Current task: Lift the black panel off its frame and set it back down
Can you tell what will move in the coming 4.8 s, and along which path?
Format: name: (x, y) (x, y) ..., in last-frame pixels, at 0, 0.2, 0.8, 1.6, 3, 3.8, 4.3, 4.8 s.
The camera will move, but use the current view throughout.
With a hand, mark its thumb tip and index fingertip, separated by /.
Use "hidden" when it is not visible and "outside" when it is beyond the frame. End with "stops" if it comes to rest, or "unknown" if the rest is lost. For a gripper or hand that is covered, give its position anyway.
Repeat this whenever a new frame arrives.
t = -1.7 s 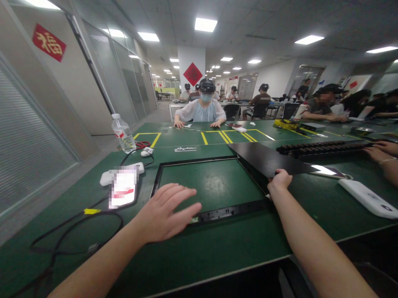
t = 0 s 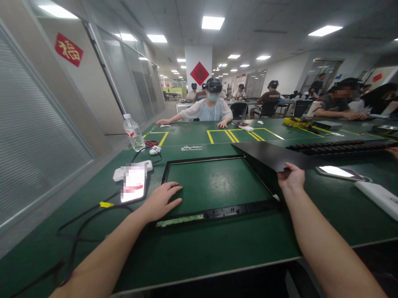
black flat panel: hidden hidden (224, 163) (198, 172) (208, 178) stops
left hand: (181, 198)/(184, 190) (180, 197)/(182, 188) (156, 172)/(165, 169) (155, 174)/(156, 169) (168, 181)/(166, 174) (168, 180)/(168, 169) stops

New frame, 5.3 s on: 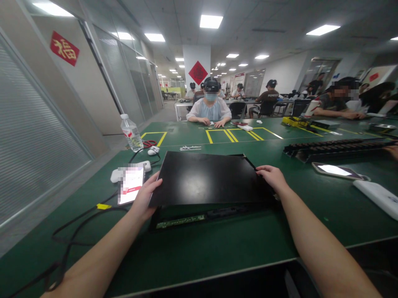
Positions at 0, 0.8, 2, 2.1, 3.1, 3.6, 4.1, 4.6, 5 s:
black flat panel: (205, 176) (206, 178) (209, 177) (209, 177) (210, 178) (209, 179) (211, 182) stops
left hand: (165, 181)/(166, 170) (167, 182)/(168, 171) (167, 182)/(168, 170) (168, 182)/(169, 170) (169, 183)/(169, 171) (170, 184)/(168, 175) (173, 190)/(170, 184) (169, 192)/(168, 186) (170, 193)/(168, 186)

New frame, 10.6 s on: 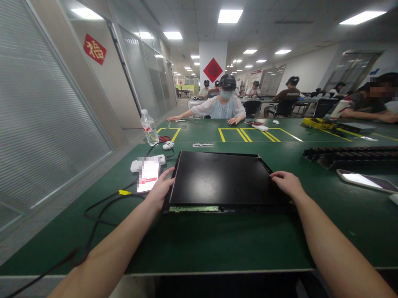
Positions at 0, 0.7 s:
left hand: (181, 177)/(174, 168) (181, 178)/(182, 170)

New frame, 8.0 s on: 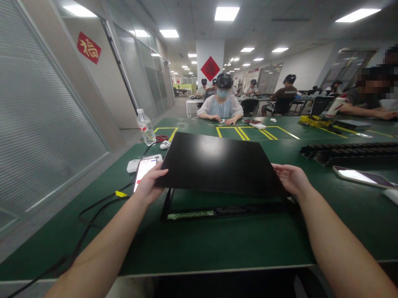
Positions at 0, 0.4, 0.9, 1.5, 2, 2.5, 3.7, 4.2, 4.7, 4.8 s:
black flat panel: (219, 162) (218, 169) (219, 172) (221, 174) (221, 175) (220, 175) (220, 178) stops
left hand: (171, 171)/(174, 161) (176, 180)/(174, 168) (179, 182)/(174, 171) (181, 183)/(176, 174) (181, 184)/(176, 176) (180, 176)/(177, 175) (182, 178)/(180, 170) (183, 180)/(179, 170) (182, 182)/(179, 175) (182, 183)/(179, 176)
right hand: (277, 168)/(271, 163) (279, 164)/(277, 163) (274, 164)/(272, 165) (275, 164)/(273, 167) (273, 166)/(271, 170) (275, 168)/(272, 172) stops

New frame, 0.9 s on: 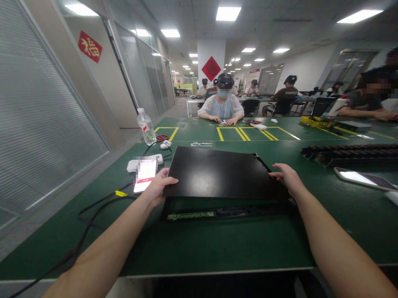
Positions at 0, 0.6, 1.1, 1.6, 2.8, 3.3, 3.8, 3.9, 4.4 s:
black flat panel: (220, 172) (221, 175) (222, 176) (221, 176) (221, 178) (221, 177) (223, 179) stops
left hand: (179, 182)/(174, 171) (181, 184)/(176, 174) (181, 184)/(177, 176) (180, 176)/(178, 175) (182, 178)/(180, 170) (183, 180)/(179, 170) (183, 182)/(179, 175) (183, 183)/(179, 176) (183, 186)/(178, 180)
right hand: (275, 165)/(272, 166) (276, 165)/(273, 168) (273, 167)/(271, 171) (275, 169)/(273, 173) (272, 174)/(268, 175) stops

